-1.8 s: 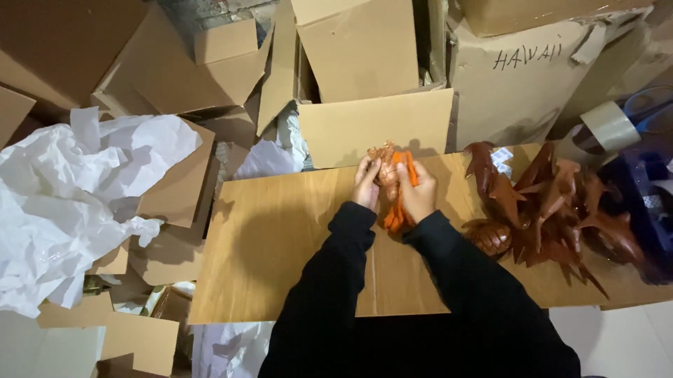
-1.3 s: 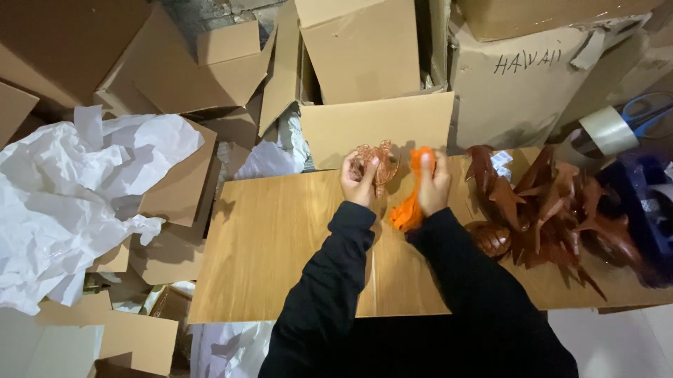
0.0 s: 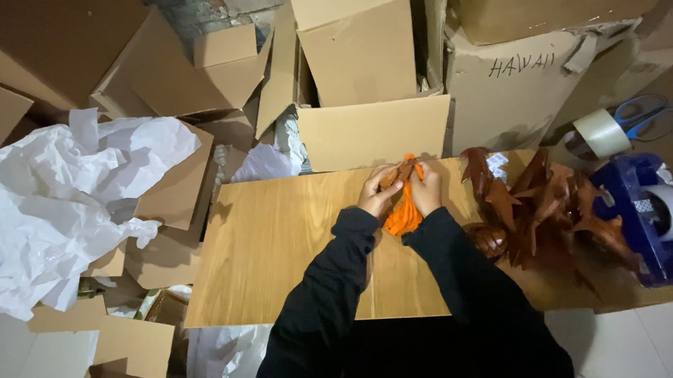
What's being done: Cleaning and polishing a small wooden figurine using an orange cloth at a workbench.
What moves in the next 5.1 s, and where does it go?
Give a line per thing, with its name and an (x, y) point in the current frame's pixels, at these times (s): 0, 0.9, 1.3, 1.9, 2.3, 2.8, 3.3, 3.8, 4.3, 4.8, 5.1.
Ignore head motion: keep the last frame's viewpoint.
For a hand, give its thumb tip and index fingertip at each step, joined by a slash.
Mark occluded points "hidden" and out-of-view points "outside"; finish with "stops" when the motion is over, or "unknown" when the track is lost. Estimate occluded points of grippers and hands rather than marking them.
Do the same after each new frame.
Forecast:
small wooden turtle figurine: (395, 175) (380, 163) (379, 164) (389, 172) (390, 175) (404, 182) (390, 174) (384, 185) (376, 177) (375, 178) (384, 164)
orange cloth: (405, 205) (398, 198) (398, 199) (403, 198) (404, 200) (414, 198) (423, 190) (393, 194) (388, 174) (396, 185) (390, 191)
left hand: (403, 182)/(399, 164) (382, 193)/(383, 153) (381, 188)/(378, 152) (390, 196)/(400, 161) (389, 196)/(397, 160) (415, 185)/(412, 180) (385, 164)/(387, 167) (381, 166)/(390, 174) (361, 157)/(381, 160) (375, 160)/(391, 157) (372, 161)/(393, 158)
right hand: (413, 170)/(411, 164) (386, 175)/(393, 171) (384, 180)/(394, 180) (414, 166)/(411, 162) (406, 166)/(412, 183) (424, 159)/(417, 170) (450, 155)/(446, 150) (399, 173)/(394, 150) (370, 191)/(365, 170) (372, 191)/(366, 167) (388, 179)/(387, 152)

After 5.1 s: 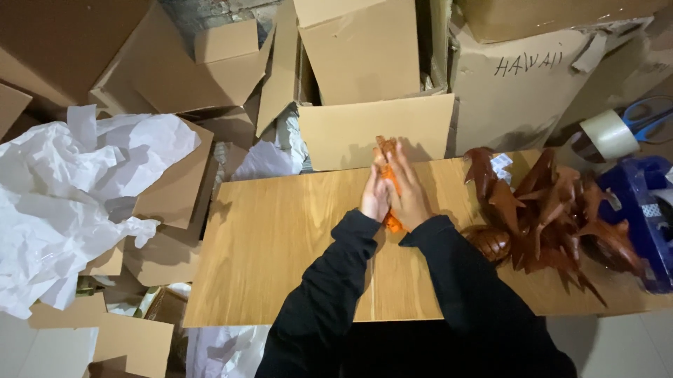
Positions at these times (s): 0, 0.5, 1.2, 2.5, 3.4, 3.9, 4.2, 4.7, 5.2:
small wooden turtle figurine: (385, 163) (398, 152) (394, 170) (398, 181) (384, 172) (383, 168) (381, 167) (388, 173) (386, 173)
orange cloth: (390, 191) (405, 199) (419, 192) (408, 204) (399, 199) (397, 205) (400, 202) (394, 194) (397, 193)
left hand: (374, 160)/(395, 157) (392, 171)/(386, 152) (397, 173)/(376, 154) (394, 171)/(386, 167) (389, 170)/(379, 158) (390, 176)/(381, 154) (386, 175)/(383, 155) (381, 177)/(388, 154) (383, 187)/(379, 155)
right hand: (388, 179)/(388, 152) (405, 168)/(410, 150) (452, 153)/(453, 154) (428, 164)/(425, 179) (398, 174)/(395, 163) (395, 182)/(388, 182) (405, 169)/(397, 174) (390, 181)/(395, 168) (381, 187)/(398, 167)

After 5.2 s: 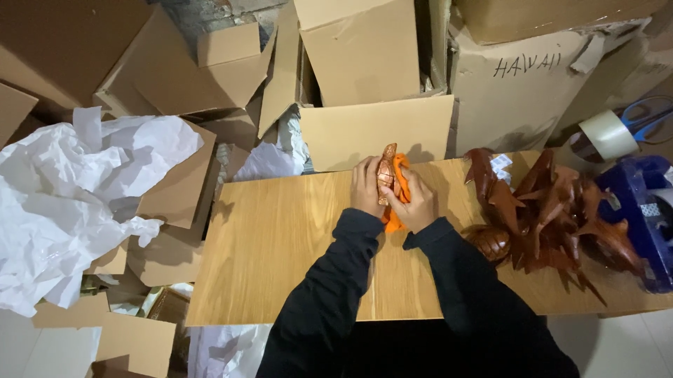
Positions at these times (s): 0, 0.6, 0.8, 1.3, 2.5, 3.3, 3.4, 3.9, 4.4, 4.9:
orange cloth: (397, 194) (397, 195) (401, 196) (408, 204) (401, 210) stops
left hand: (383, 189)/(380, 156) (393, 186)/(376, 158) (384, 177)/(370, 158) (382, 185)/(379, 160) (379, 182)/(375, 160) (380, 184)/(378, 161) (383, 182)/(378, 161) (397, 188)/(383, 163) (388, 183)/(377, 162) (385, 182)/(377, 161)
right hand: (382, 188)/(398, 169) (404, 179)/(398, 184) (407, 178)/(410, 187) (427, 169)/(424, 184) (402, 174)/(390, 168) (405, 179)/(387, 175) (406, 176)/(387, 172) (408, 174)/(393, 172) (403, 178)/(386, 174) (405, 180)/(386, 173)

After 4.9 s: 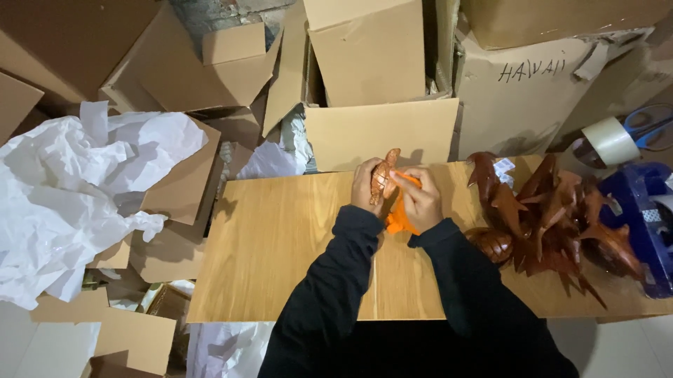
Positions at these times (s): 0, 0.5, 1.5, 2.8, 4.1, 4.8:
small wooden turtle figurine: (384, 177) (379, 174) (392, 182) (408, 174) (393, 164) (383, 168)
left hand: (387, 183)/(380, 162) (379, 181)/(374, 160) (403, 194)/(401, 158) (410, 189)/(409, 166) (383, 189)/(379, 156) (391, 177)/(386, 162)
right hand: (408, 182)/(389, 173) (395, 191)/(377, 187) (405, 177)/(397, 176) (424, 170)/(424, 165) (386, 186)/(394, 180) (389, 187)/(391, 177)

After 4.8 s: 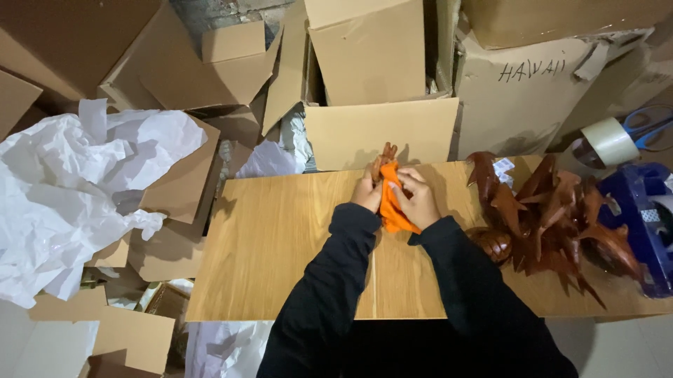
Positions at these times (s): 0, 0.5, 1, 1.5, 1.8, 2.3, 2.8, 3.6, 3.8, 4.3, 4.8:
small wooden turtle figurine: (384, 165) (389, 175) (396, 182) (399, 183) (395, 183) (395, 181) (396, 182) (395, 173) (395, 176) (397, 172) (401, 174)
orange cloth: (393, 201) (399, 197) (409, 197) (411, 198) (410, 198) (409, 198) (409, 198) (410, 197) (406, 203) (408, 198) (422, 192)
left hand: (391, 174)/(387, 159) (398, 188)/(393, 191) (400, 198)/(395, 199) (406, 196)/(402, 198) (404, 192)/(399, 191) (406, 192)/(401, 190) (410, 189)/(406, 185) (408, 180)/(403, 181) (409, 183)/(403, 183) (387, 166)/(397, 169) (392, 170)/(389, 158)
right hand: (390, 184)/(391, 174) (402, 175)/(396, 167) (410, 168)/(412, 160) (417, 165)/(413, 164) (404, 169)/(404, 162) (405, 169)/(402, 165) (416, 164)/(409, 167) (420, 164)/(413, 164) (416, 170)/(410, 165) (418, 166)/(414, 159) (450, 162)/(449, 145)

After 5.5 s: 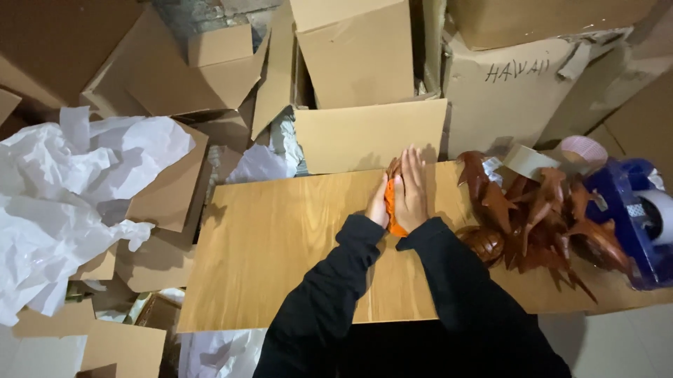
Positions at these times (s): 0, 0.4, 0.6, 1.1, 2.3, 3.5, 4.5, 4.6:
small wooden turtle figurine: (393, 178) (354, 159) (343, 160) (390, 177) (384, 190) (354, 188) (370, 181) (382, 189)
orange cloth: (394, 204) (366, 202) (373, 211) (402, 164) (391, 174) (360, 191) (386, 172) (399, 173)
left hand: (387, 168)/(396, 159) (340, 156)/(343, 143) (324, 157)/(331, 144) (383, 162)/(386, 148) (384, 167)/(390, 174) (338, 166)/(343, 166) (367, 166)/(367, 166) (378, 172)/(379, 170)
right hand: (373, 194)/(369, 169) (358, 210)/(366, 169) (366, 222)/(374, 186) (406, 183)/(393, 156) (383, 180)/(386, 157) (360, 200)/(357, 178) (383, 182)/(383, 161) (394, 174)/(394, 157)

